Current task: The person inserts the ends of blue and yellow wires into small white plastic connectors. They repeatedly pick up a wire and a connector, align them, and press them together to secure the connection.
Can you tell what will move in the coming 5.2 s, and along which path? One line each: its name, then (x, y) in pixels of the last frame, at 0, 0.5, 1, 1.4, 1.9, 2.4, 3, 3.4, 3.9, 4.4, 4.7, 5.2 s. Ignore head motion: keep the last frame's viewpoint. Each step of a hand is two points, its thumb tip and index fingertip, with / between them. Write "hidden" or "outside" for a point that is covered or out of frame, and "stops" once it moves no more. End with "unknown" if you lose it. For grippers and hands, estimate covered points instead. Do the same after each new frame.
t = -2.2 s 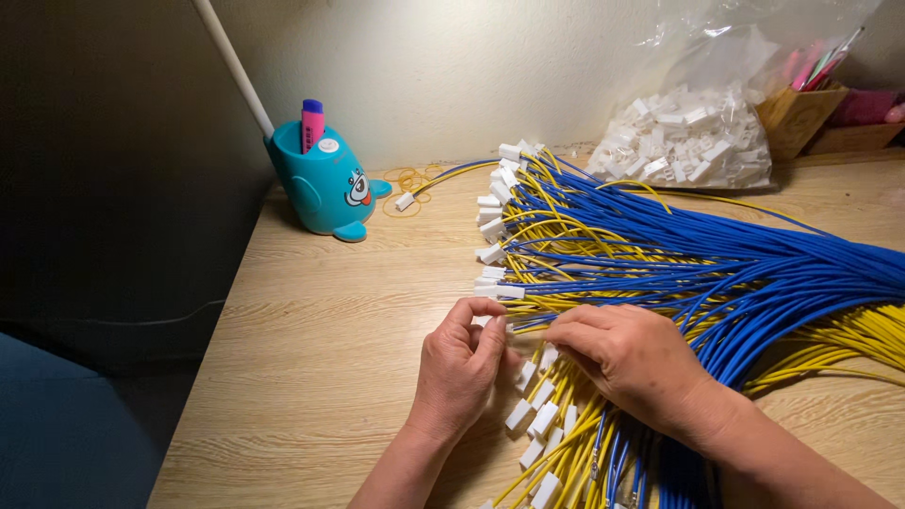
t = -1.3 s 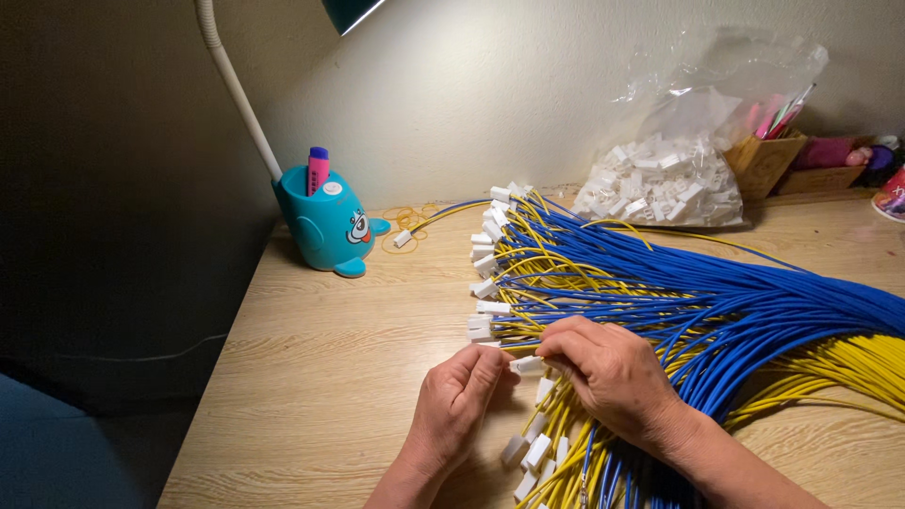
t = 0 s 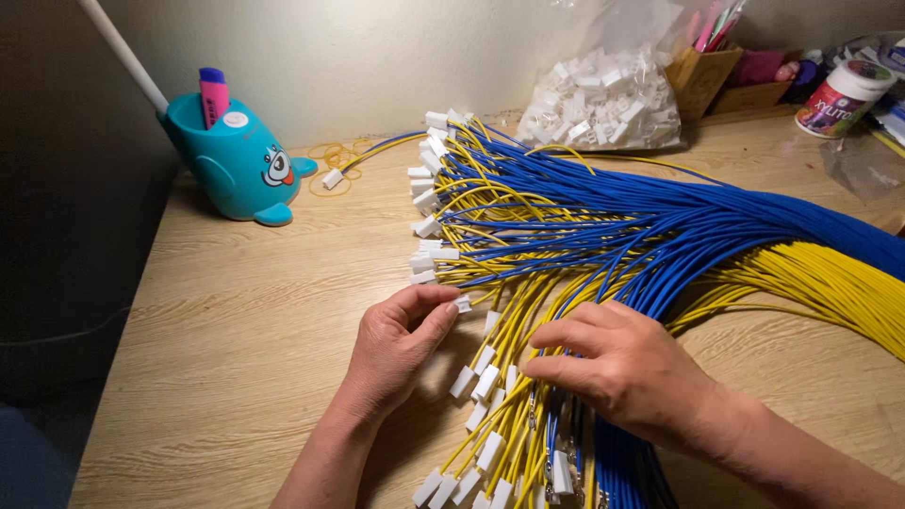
white connector on yellow wire: (462, 304) (459, 306) (454, 305) (453, 304) (452, 305) (451, 303) (455, 306) (455, 292) (446, 272) (436, 274) (436, 274) hidden
white connector on yellow wire: hidden hidden hidden hidden hidden hidden hidden (462, 383) (457, 354) (443, 305) (443, 299) (440, 289)
blue wire with metal terminal: hidden (514, 306) (491, 282) (494, 285) (493, 289) (492, 293) (470, 298) (474, 284) (479, 268) hidden hidden hidden
left hand: (454, 311)/(459, 297) (448, 307)/(458, 297) (444, 307)/(453, 295) (444, 308)/(453, 294) (443, 307)/(453, 295) (443, 306)/(451, 293) (447, 308)/(455, 297) (444, 291)/(450, 284) (440, 290)/(446, 279) (453, 312)/(457, 284) (455, 310)/(452, 292) (441, 298)/(448, 281)
right hand: (550, 372)/(532, 371) (526, 305)/(521, 303) (510, 275)/(519, 283) (508, 279)/(520, 287) (509, 280)/(517, 287) (504, 290)/(512, 294) (482, 292)/(484, 298) (482, 287)/(472, 276) (499, 305)/(503, 309) (505, 283)/(503, 284) (512, 279)/(506, 284) (528, 278)/(521, 269)

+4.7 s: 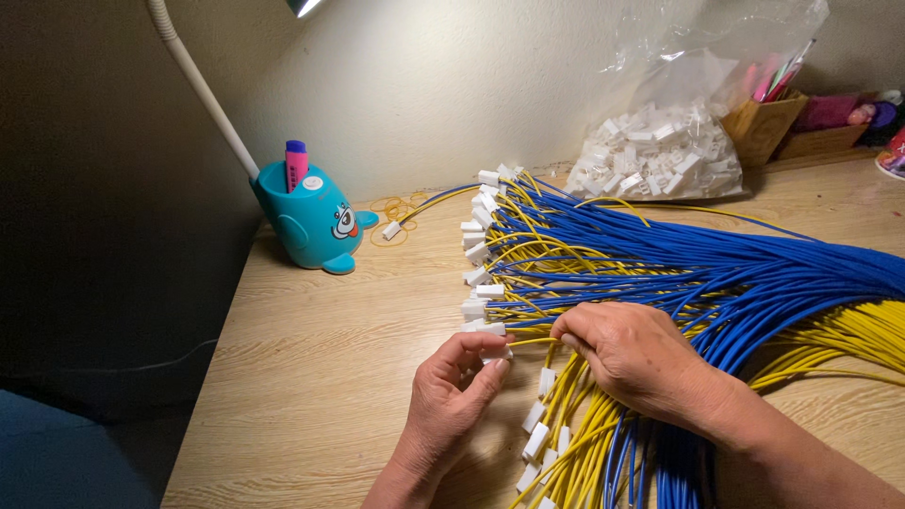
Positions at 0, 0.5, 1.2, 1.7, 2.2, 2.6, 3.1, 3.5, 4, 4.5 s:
blue wire with metal terminal: hidden hidden (609, 471) (620, 440) (532, 331) (542, 327) (539, 331) (539, 331) (536, 330) (520, 343)
left hand: (509, 366)/(505, 347) (494, 353)/(502, 336) (493, 348)/(496, 335) (494, 348)/(498, 336) (489, 340)/(494, 332) (485, 339)/(495, 334) stops
right hand: (565, 335)/(559, 339) (583, 339)/(576, 330) (625, 441)/(613, 441) (637, 443)/(637, 444) (550, 336)/(545, 331) (557, 330)/(552, 325) (555, 334)/(550, 327) (554, 335)/(549, 328) (548, 332)/(545, 327) (532, 343)/(531, 341)

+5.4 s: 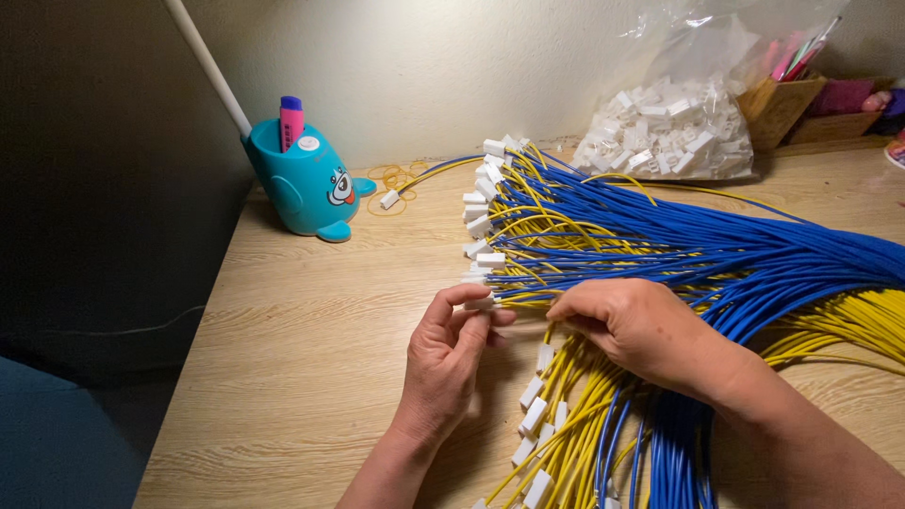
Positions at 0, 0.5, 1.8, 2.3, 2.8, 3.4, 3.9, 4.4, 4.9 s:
white connector on yellow wire: (544, 358) (544, 358) (511, 317) (508, 314) (508, 317) (509, 317) (503, 318) (497, 312) (497, 313)
blue wire with metal terminal: hidden hidden hidden hidden (646, 430) (614, 414) (541, 313) (553, 299) (550, 299)
left hand: (486, 315)/(489, 294) (497, 351)/(527, 318) (501, 331)/(504, 317) (500, 319)/(502, 312) (499, 311)/(504, 306) (499, 314)/(506, 306) (492, 312)/(501, 306) (488, 308)/(493, 303) (488, 308)/(493, 304)
right hand: (570, 331)/(551, 325) (540, 327)/(552, 319) (626, 370)/(619, 371) (538, 314)/(537, 310) (663, 439)/(652, 437) (636, 418)/(623, 416) (555, 311)/(553, 310) (568, 299)/(570, 298) (560, 299)/(563, 298)

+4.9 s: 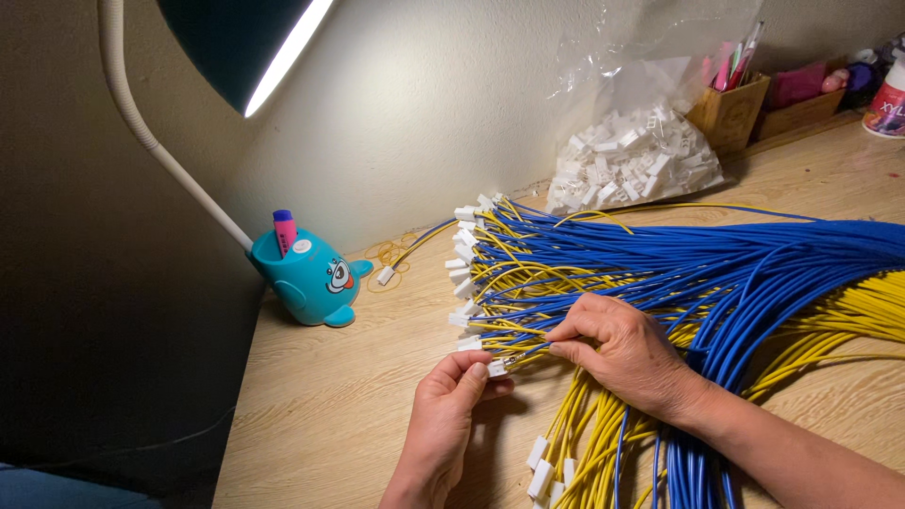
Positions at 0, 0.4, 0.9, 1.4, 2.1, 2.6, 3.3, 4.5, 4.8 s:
blue wire with metal terminal: (539, 348) (536, 345) (532, 349) (533, 350) (535, 350) (535, 356) (526, 362) (533, 371) (525, 370)
left hand: (486, 365)/(490, 360) (485, 365)/(491, 359) (486, 364)/(493, 357) (487, 364)/(493, 358) (486, 364)/(493, 357) (487, 365)/(494, 358) (487, 364)/(493, 357) (501, 364)/(508, 359) (502, 375)/(499, 372)
right hand: (548, 346)/(552, 345) (549, 343)/(549, 340) (546, 345)/(542, 342) (549, 348)/(542, 343) (554, 345)/(544, 343) (552, 348)/(544, 349) (534, 365)/(537, 354) (534, 399)/(550, 403) (552, 418)/(561, 417)

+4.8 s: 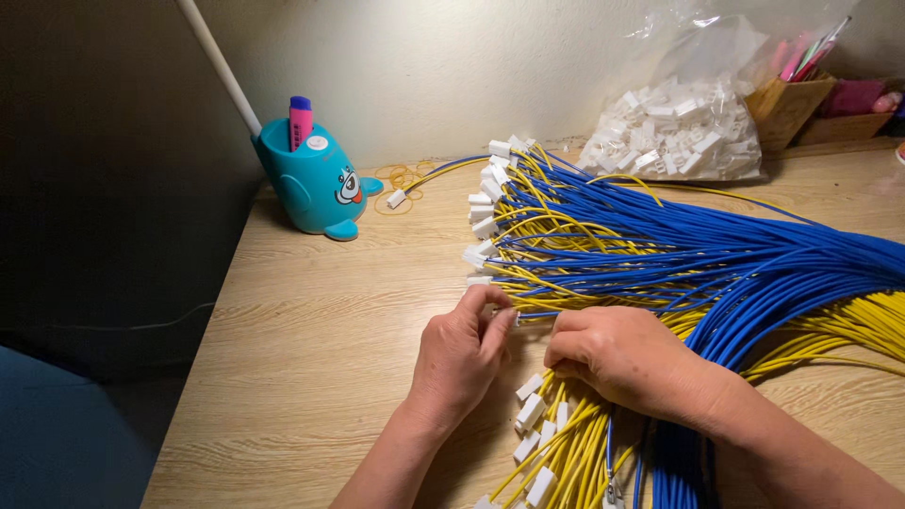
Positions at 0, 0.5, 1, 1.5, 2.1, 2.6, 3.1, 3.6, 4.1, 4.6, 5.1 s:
white connector on yellow wire: (529, 387) (529, 346) (520, 326) (514, 324) (516, 325) (511, 320) (508, 315) stops
blue wire with metal terminal: hidden hidden (609, 424) (610, 419) (610, 417) (556, 325) (548, 297) (550, 301) (550, 303) (547, 304) (543, 312)
left hand: (513, 315)/(510, 312) (533, 376)/(533, 339) (517, 334)/(524, 319) (513, 328)/(517, 319) (513, 330)/(517, 319) (508, 320)/(515, 312) (502, 317)/(507, 309) stops
right hand: (550, 367)/(559, 368) (555, 333)/(554, 331) (552, 334)/(563, 331) (613, 431)/(601, 432) (628, 437)/(601, 424) (574, 326)/(571, 324) (573, 291)/(574, 296) (576, 287)/(577, 297) (575, 292)/(574, 300) (566, 303)/(567, 305) (549, 309)/(556, 312)

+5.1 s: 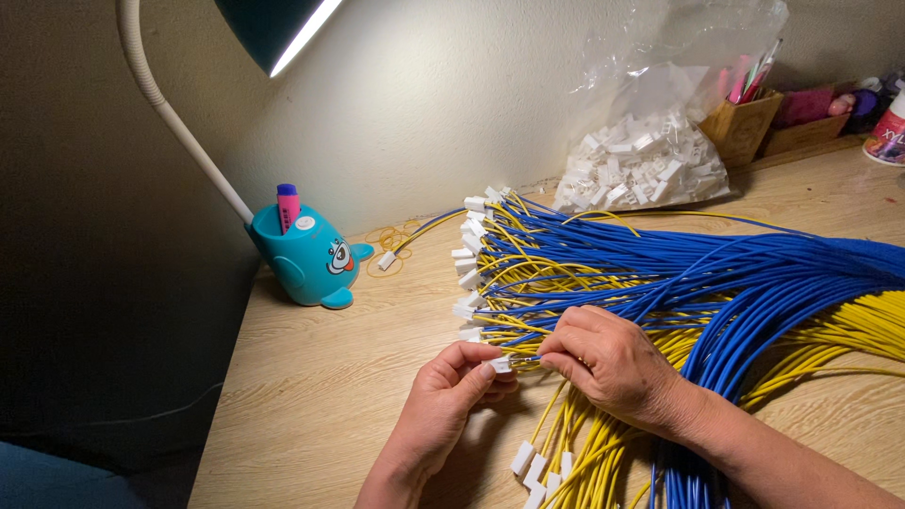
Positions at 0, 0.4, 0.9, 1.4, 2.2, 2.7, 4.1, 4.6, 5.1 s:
white connector on yellow wire: (522, 458) (522, 458) (522, 458) (518, 447) (506, 367) (504, 370) (489, 364) stops
left hand: (493, 368)/(500, 357) (499, 371)/(505, 360) (502, 372)/(506, 360) (490, 357)/(491, 343) (501, 379)/(500, 348) (494, 365)/(493, 359) (482, 357)/(492, 348) stops
right hand: (539, 357)/(547, 358) (531, 358)/(544, 367) (521, 360)/(522, 355) (540, 415)/(547, 415) (542, 371)/(549, 371) (605, 402)/(600, 398) (542, 350)/(542, 346) (536, 360)/(536, 357) (535, 359)/(533, 357)

